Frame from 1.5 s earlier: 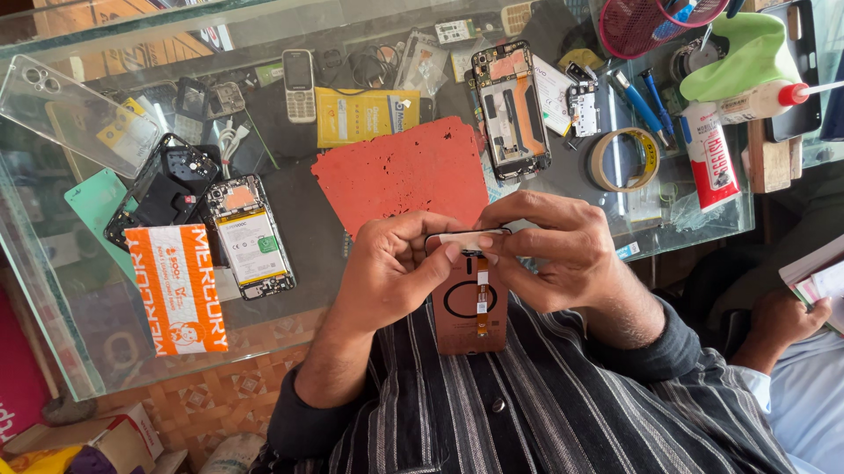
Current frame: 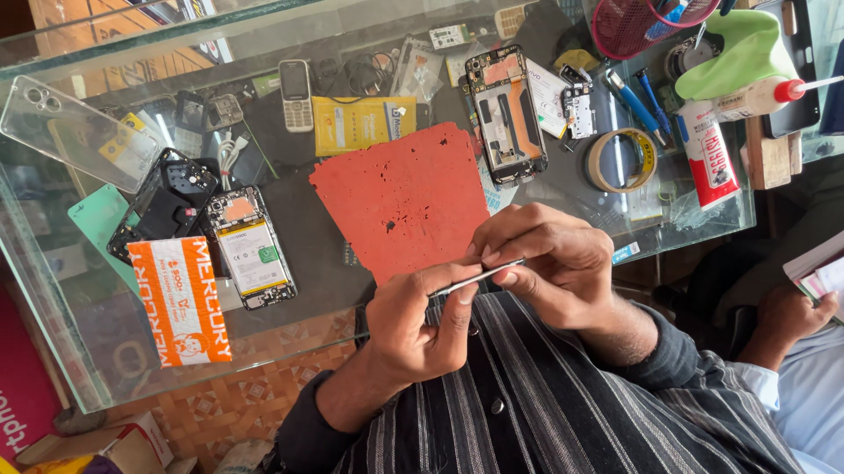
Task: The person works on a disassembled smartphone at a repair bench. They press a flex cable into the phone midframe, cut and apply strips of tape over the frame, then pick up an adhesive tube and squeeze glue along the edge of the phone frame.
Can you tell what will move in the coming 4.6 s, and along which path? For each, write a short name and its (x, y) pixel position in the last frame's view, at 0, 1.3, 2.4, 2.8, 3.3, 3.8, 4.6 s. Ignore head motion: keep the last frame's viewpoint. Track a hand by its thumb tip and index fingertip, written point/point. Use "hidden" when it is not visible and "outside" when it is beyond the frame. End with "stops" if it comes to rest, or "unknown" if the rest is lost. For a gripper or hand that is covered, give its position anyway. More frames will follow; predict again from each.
pink-backed phone display with flex cable: (475, 279) (459, 278) (461, 271) (466, 271) (461, 273) (462, 276) (464, 260)
left hand: (469, 281)/(466, 269) (450, 273)/(462, 255) (441, 251)/(449, 240) (446, 260)/(452, 245) (441, 260)/(447, 246) (461, 273)/(444, 263) (438, 229)/(441, 230)
right hand: (498, 279)/(496, 264) (488, 292)/(480, 257) (472, 250)/(475, 242) (474, 256)/(480, 246) (476, 250)/(477, 243) (503, 263)/(476, 259) (484, 238)/(485, 224)

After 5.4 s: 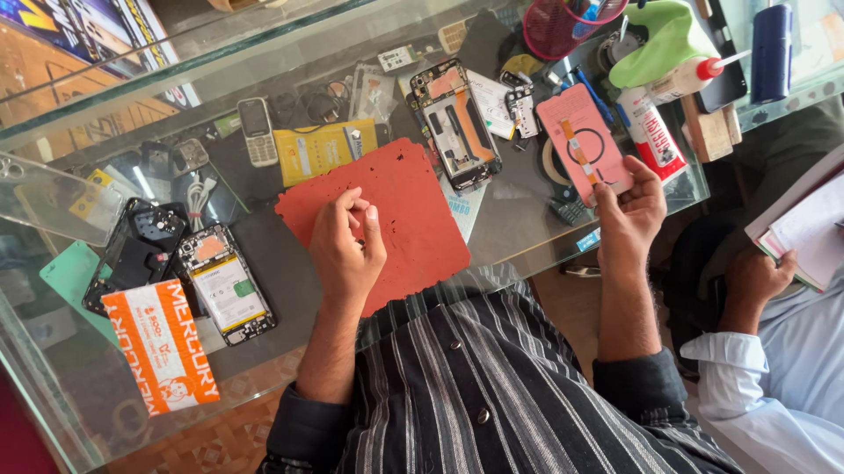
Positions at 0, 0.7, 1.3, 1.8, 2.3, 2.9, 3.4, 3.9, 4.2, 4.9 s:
pink-backed phone display with flex cable: (584, 145) (544, 157) stops
phone midframe: (455, 125) (445, 130) (446, 205) (344, 235) (336, 245) (335, 241) (335, 247) (312, 251) (245, 246) (248, 215)
red work mat: (380, 226) (380, 226) (380, 226) (380, 226) (380, 226) (380, 226) (337, 236) (334, 234) (287, 220) (294, 205)
light blue paper card: (466, 211) (466, 211) (466, 211) (466, 211) (466, 211) (466, 211) (466, 211) (466, 211) (438, 214) (380, 221)
left hand: (371, 209)/(360, 193) (360, 206)/(353, 197) (347, 218)/(340, 207) (332, 202)/(323, 189) (329, 209)/(320, 192) (323, 205)/(316, 190) (321, 216)/(301, 201) (293, 219)/(276, 217) (220, 216)/(207, 213) (208, 176)/(209, 176)
right hand: (598, 169)/(627, 139) (438, 175)/(491, 122) (433, 199)/(438, 180) (352, 286)/(359, 249) (461, 192)/(470, 188) (498, 265)/(506, 236) (419, 252)/(419, 200) (432, 207)/(438, 212) (510, 167)/(512, 155) (441, 213)/(441, 197)

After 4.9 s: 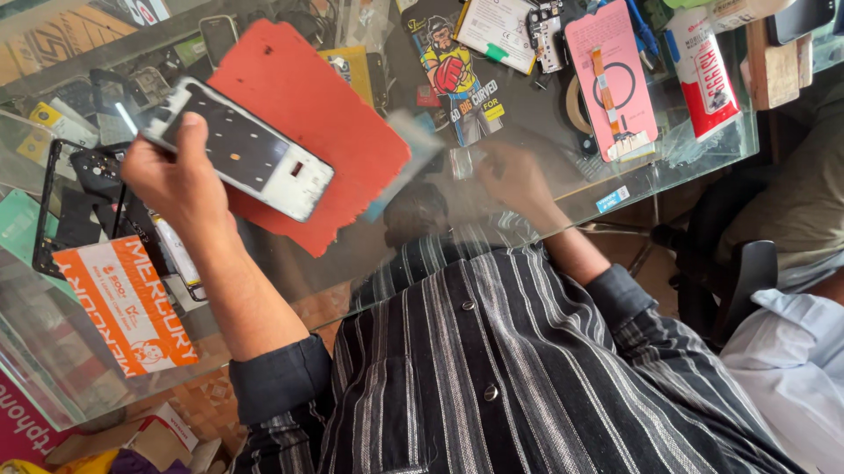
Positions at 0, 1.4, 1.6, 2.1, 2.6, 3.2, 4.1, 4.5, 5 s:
phone midframe: (240, 149) (373, 181) (383, 180) (388, 171) (384, 167) (384, 167) (376, 175) stops
red work mat: (297, 134) (356, 173) (366, 168) stops
red and white glue tube: (703, 74) (678, 73) (692, 64) (735, 80) (524, 197) (559, 173) (483, 139) (445, 130) (432, 128)
light blue paper card: (406, 158) hidden hidden (318, 254) stops
left hand: (186, 96)/(188, 96) (365, 143)/(348, 125) (374, 144)/(354, 125) (401, 138)/(342, 110) (433, 210)/(434, 196) (420, 132)/(420, 165) (378, 141)/(342, 109) (364, 135)/(358, 111) (363, 135)/(359, 113)
right hand: (469, 154)/(467, 134) (660, 108)/(717, 56) (668, 92)/(720, 53) (711, 121)/(776, 87) (553, 211)/(524, 170) (579, 196)/(566, 171) (485, 149)/(474, 106) (458, 159)/(460, 110) (446, 159)/(444, 108)

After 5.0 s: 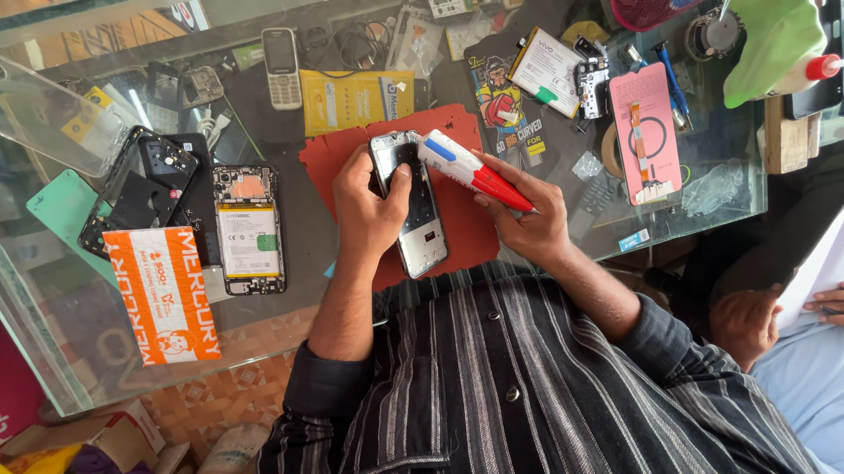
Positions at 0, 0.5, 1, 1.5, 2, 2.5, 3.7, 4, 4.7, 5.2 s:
left hand: (403, 167)/(402, 146) (401, 166)/(399, 152) (397, 168)/(395, 149) (395, 170)/(392, 152) (395, 170)/(392, 152) (394, 172)/(392, 154) (393, 148)/(393, 116) stops

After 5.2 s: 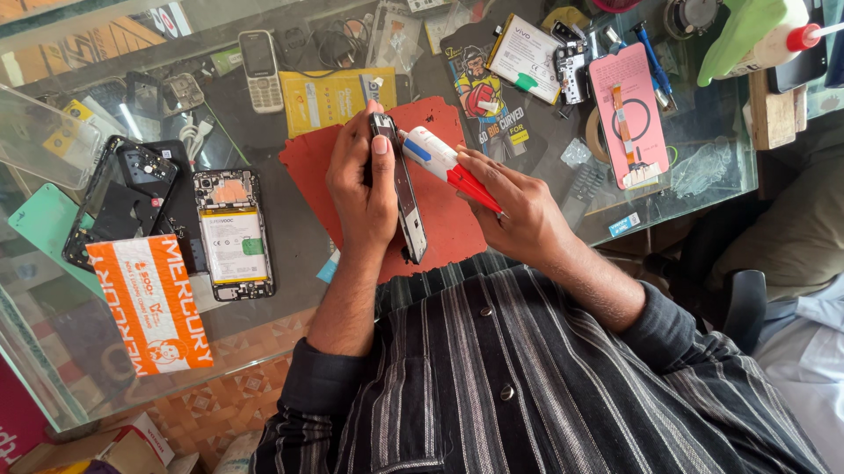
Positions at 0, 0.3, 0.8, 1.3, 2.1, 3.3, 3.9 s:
red and white glue tube: (452, 169) (452, 171) (454, 178) (455, 186) (503, 172) (455, 200) (457, 207)
left hand: (381, 140)/(378, 105) (380, 139)/(377, 103) (381, 139)/(375, 104) (378, 137)/(375, 104) (378, 157)/(362, 109) stops
right hand: (474, 198)/(464, 155) (472, 200)/(464, 159) (473, 205)/(465, 164) (480, 214)/(467, 169) (504, 194)/(510, 155) (480, 228)/(468, 183) (483, 237)/(470, 190)

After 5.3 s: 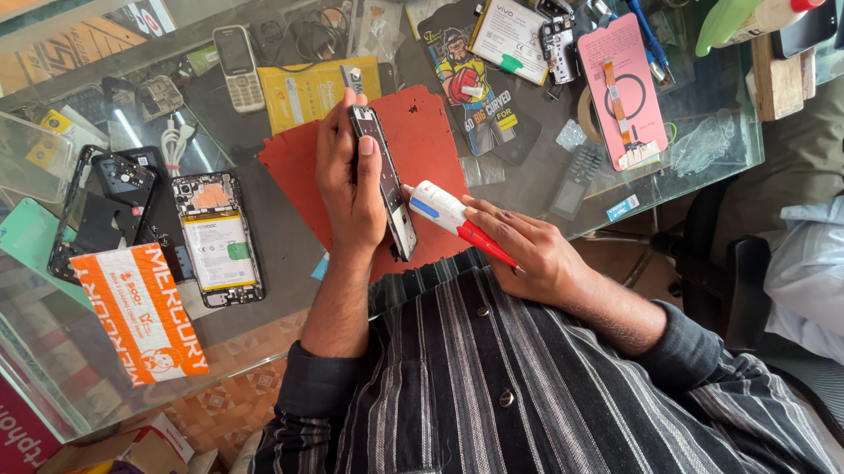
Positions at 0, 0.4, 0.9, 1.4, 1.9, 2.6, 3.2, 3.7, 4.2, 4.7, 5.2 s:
red and white glue tube: (460, 222) (472, 224) (461, 205) (460, 211) (464, 217) (469, 228) (473, 233) (477, 240) (481, 249) stops
right hand: (488, 247)/(471, 206) (492, 246)/(483, 206) (481, 232)/(473, 186) (484, 235)/(469, 193) (494, 239)/(472, 201) (506, 252)/(479, 211) (508, 256)/(479, 220) (512, 260)/(482, 222) (520, 269)/(487, 230) (522, 275)/(486, 233) (503, 268)/(491, 232)

